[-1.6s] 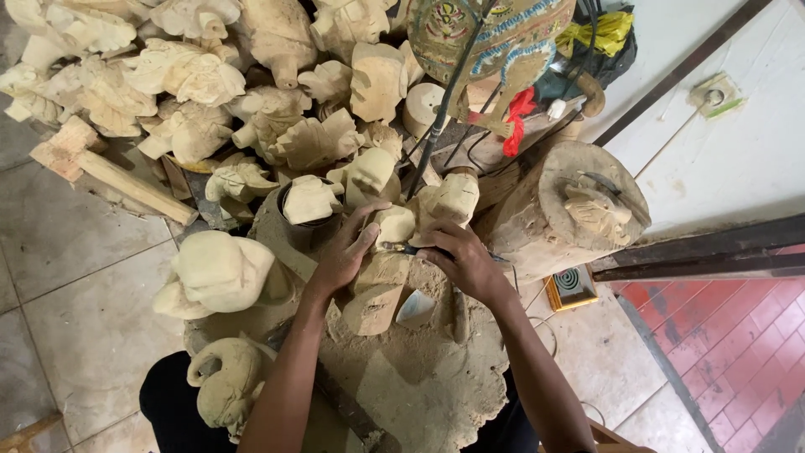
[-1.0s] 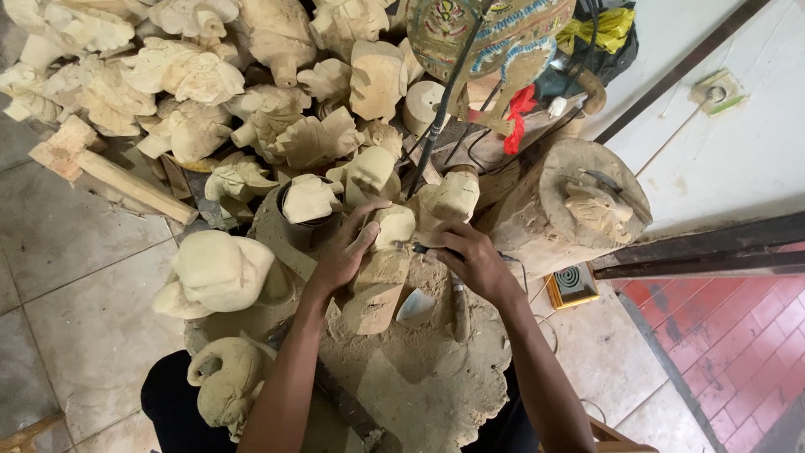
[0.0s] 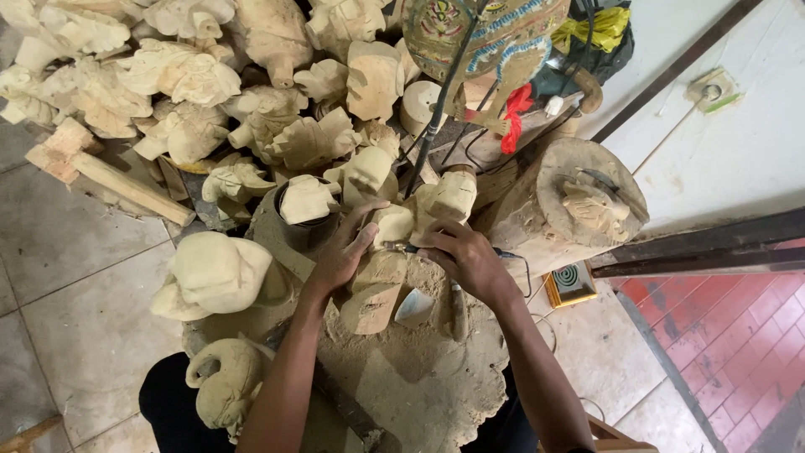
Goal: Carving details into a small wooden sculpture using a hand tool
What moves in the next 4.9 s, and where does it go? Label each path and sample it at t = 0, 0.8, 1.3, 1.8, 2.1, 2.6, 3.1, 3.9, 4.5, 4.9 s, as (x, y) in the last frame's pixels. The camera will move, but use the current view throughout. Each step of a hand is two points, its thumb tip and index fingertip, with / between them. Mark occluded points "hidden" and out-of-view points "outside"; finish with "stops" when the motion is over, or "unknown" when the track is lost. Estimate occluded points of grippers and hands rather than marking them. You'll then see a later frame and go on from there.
left hand: (374, 217)/(388, 196) (376, 220)/(389, 198) (388, 244)/(388, 201) (389, 245)/(386, 202) (387, 246)/(384, 205) (385, 243)/(378, 203) stops
right hand: (419, 250)/(417, 246) (418, 248)/(416, 242) (423, 233)/(423, 227) (427, 235)/(430, 233) (424, 241)/(426, 239) (421, 241)/(421, 237) (424, 236)/(425, 235) (414, 241)/(415, 242) (418, 236)/(419, 235) (416, 237)/(413, 238)

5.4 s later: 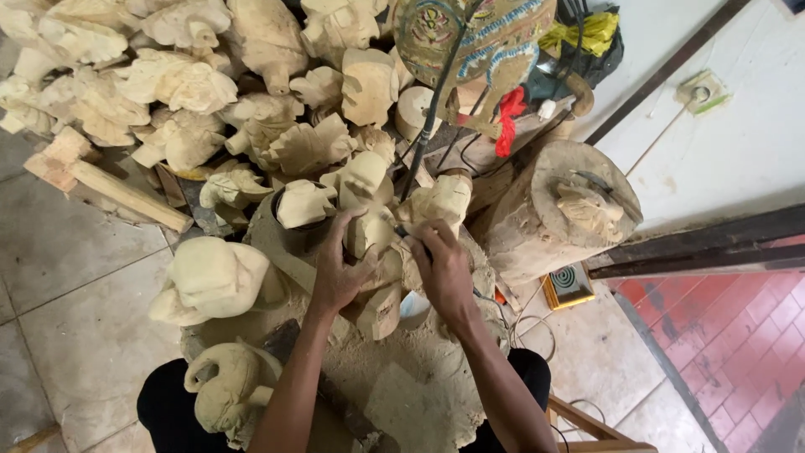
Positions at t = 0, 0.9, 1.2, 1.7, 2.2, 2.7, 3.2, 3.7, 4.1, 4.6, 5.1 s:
black rotary carving tool: (414, 242) (403, 248) (409, 238) (413, 236) (408, 238) (411, 238) (410, 239) (405, 244) (400, 250) (405, 244) (409, 248)
left hand: (377, 249)/(366, 209) (377, 246)/(367, 206) (376, 247)/(367, 205) (378, 248)/(367, 208) (381, 246)/(368, 207) (383, 250)/(369, 214) (382, 250)/(367, 212) (381, 247)/(368, 208) (379, 246)/(365, 205) (372, 254)/(362, 207) (355, 235)/(365, 207)

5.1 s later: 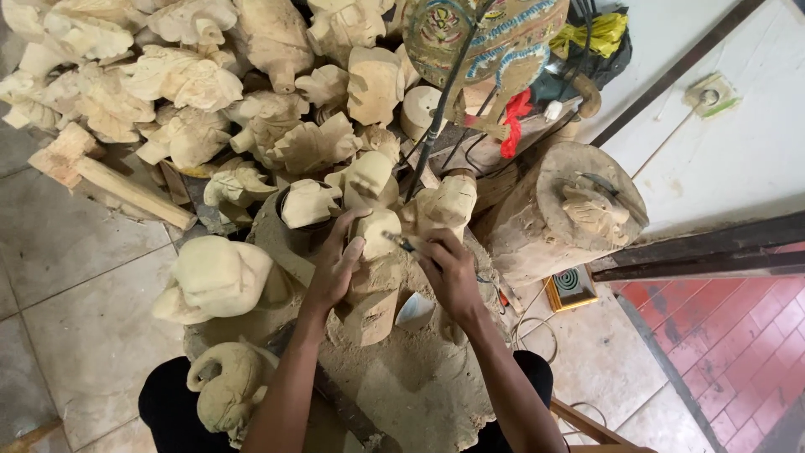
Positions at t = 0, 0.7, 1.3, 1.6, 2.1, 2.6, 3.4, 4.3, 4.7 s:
small wooden sculpture: (376, 273) (376, 272) (364, 278) (362, 285) (389, 265) (386, 256) (381, 252) stops
black rotary carving tool: (413, 249) (410, 257) (428, 259) (435, 258) (430, 254) (421, 261) (423, 257) (414, 255) (411, 250)
left hand: (359, 236)/(369, 208) (366, 237)/(369, 208) (353, 243)/(358, 211) (366, 243)/(368, 213) (374, 222)/(384, 198) (416, 273)/(380, 191) (404, 264)/(376, 196) (402, 255)/(375, 193) (402, 254)/(372, 193)
right hand: (414, 254)/(412, 250) (412, 260)/(412, 254) (422, 254)/(419, 243) (427, 255)/(424, 243) (438, 254)/(428, 228) (422, 258)/(412, 233) (421, 253)/(414, 233) (409, 249)/(407, 240) (408, 248)/(402, 243)

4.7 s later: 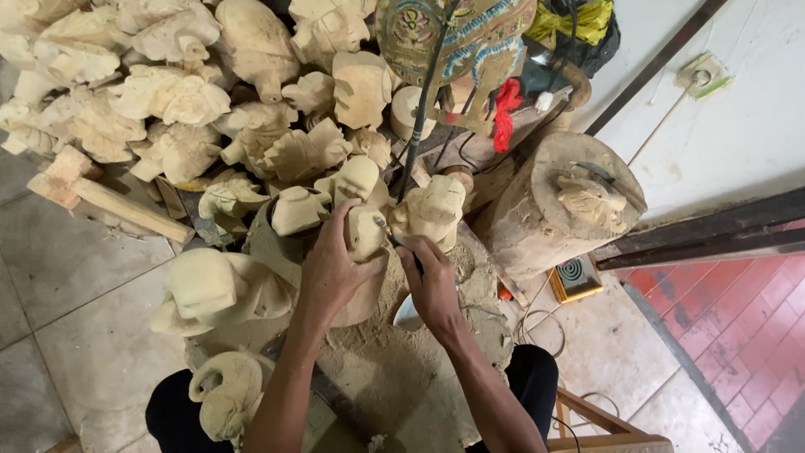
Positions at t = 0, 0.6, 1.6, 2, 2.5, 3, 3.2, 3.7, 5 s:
black rotary carving tool: (402, 252) (399, 244) (393, 247) (390, 247) (414, 262) (430, 264) (425, 265) (417, 266) (417, 263)
left hand: (392, 256)/(359, 198) (388, 250)/(357, 195) (389, 254)/(356, 197) (388, 254)/(357, 197) (385, 257)/(354, 199) (393, 275)/(378, 211) (386, 271)/(365, 208) (389, 270)/(354, 220) (390, 268)/(354, 220)
right hand: (399, 250)/(393, 245) (399, 248)/(395, 247) (393, 255)/(390, 249) (391, 257)/(388, 249) (404, 262)/(403, 255) (419, 263)/(423, 250) (418, 264)/(418, 250) (407, 265)/(410, 253) (415, 261)/(416, 244)

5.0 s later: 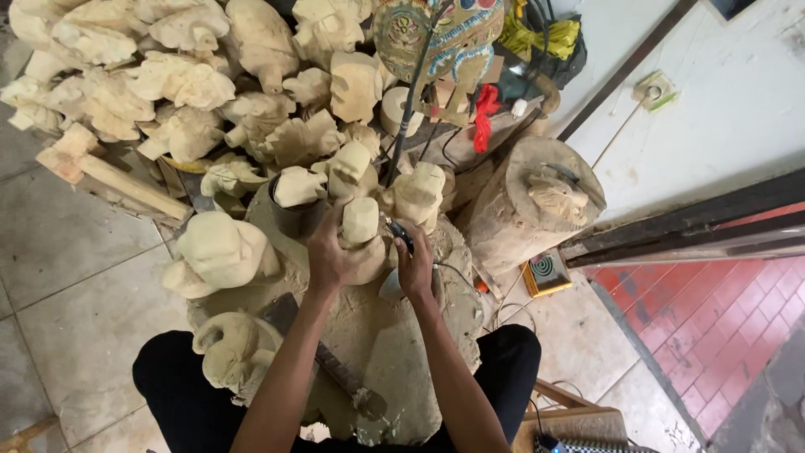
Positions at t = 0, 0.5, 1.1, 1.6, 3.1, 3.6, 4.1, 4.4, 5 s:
black rotary carving tool: (401, 235) (407, 236) (408, 232) (402, 233) (403, 233) (404, 239) (394, 246) (417, 244) (402, 252)
left hand: (377, 238)/(348, 194) (379, 231)/(348, 187) (381, 233)/(351, 189) (382, 232)/(351, 188) (378, 228)/(348, 186) (361, 218)/(349, 189) (352, 206)/(347, 179) (366, 209)/(351, 176) (347, 214)/(328, 187)
right hand: (400, 233)/(401, 219) (402, 237)/(407, 221) (401, 238)/(404, 222) (396, 235)/(397, 225) (396, 234)/(399, 225) (393, 242)/(398, 234) (386, 249)/(391, 240) (411, 247)/(414, 238) (398, 259)/(401, 242)

